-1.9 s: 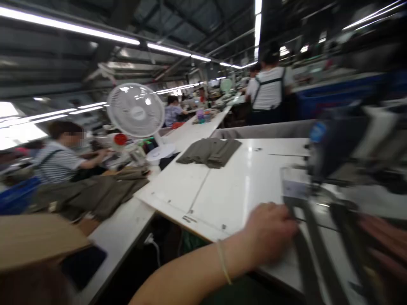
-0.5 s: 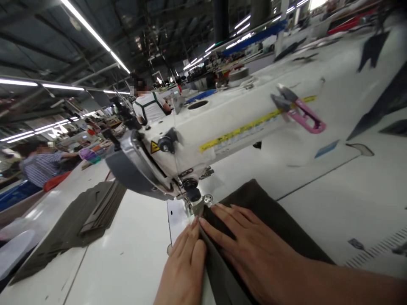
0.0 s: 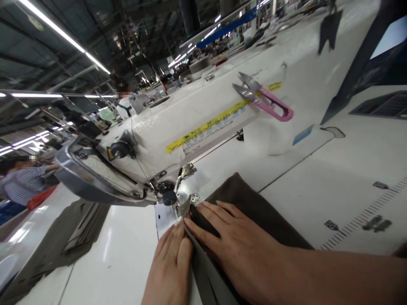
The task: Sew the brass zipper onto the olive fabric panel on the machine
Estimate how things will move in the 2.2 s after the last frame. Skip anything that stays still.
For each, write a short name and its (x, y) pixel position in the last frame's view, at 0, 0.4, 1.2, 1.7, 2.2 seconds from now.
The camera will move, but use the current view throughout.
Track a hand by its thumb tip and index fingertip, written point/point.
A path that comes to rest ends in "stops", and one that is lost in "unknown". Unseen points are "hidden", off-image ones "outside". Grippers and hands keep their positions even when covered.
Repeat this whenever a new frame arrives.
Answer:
olive fabric panel with brass zipper: (226, 250) (225, 257) (199, 238) (200, 241) (206, 240)
left hand: (184, 252)/(193, 234) (188, 256)/(196, 235) (175, 236)/(182, 227) (175, 238)/(182, 225) (180, 235)/(183, 226)
right hand: (208, 256)/(186, 220) (217, 247)/(187, 228) (203, 237)/(172, 224) (202, 235)/(173, 220) (201, 230)/(178, 215)

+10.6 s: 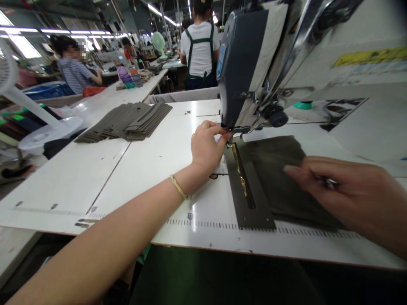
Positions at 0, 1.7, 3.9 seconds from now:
left hand: (228, 134)/(228, 136) (262, 288)/outside unknown

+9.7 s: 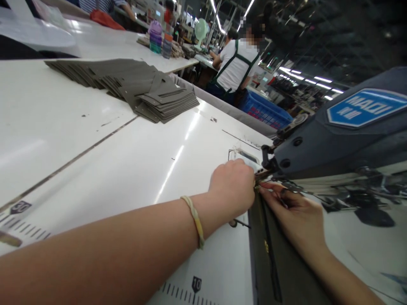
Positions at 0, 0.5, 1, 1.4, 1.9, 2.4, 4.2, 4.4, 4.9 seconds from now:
olive fabric panel with brass zipper: (283, 254) (283, 253) (282, 252) (281, 250) (281, 249) (281, 250) (304, 257) (298, 255) (297, 258)
pink thread snips: (282, 198) (283, 200) (284, 200) (284, 199) (285, 200) (284, 201) hidden (360, 255) outside
left hand: (248, 183)/(248, 183) (248, 183)/(249, 182) (249, 183)/(249, 181) (249, 182)/(249, 181) (249, 182)/(250, 182) (250, 183)/(250, 183) (259, 203)/(250, 202) (256, 203)/(249, 203) (262, 208)/(259, 204)
right hand: (262, 190)/(261, 188) (262, 191)/(264, 197) (262, 190)/(266, 200) (262, 191)/(263, 194) (262, 190)/(263, 194) (261, 191)/(261, 190) (322, 207)/(307, 197) (375, 253)/(369, 229) outside

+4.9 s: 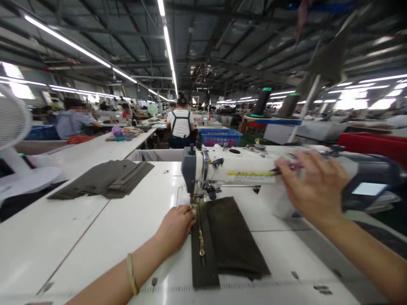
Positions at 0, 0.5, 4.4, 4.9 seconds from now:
pink thread snips: (289, 168) (282, 172) hidden hidden
left hand: (194, 219)/(196, 218) (195, 226)/(198, 217) (200, 227)/(202, 217) (200, 227)/(202, 217)
right hand: (280, 181)/(276, 165) (208, 224)/(202, 212) unknown

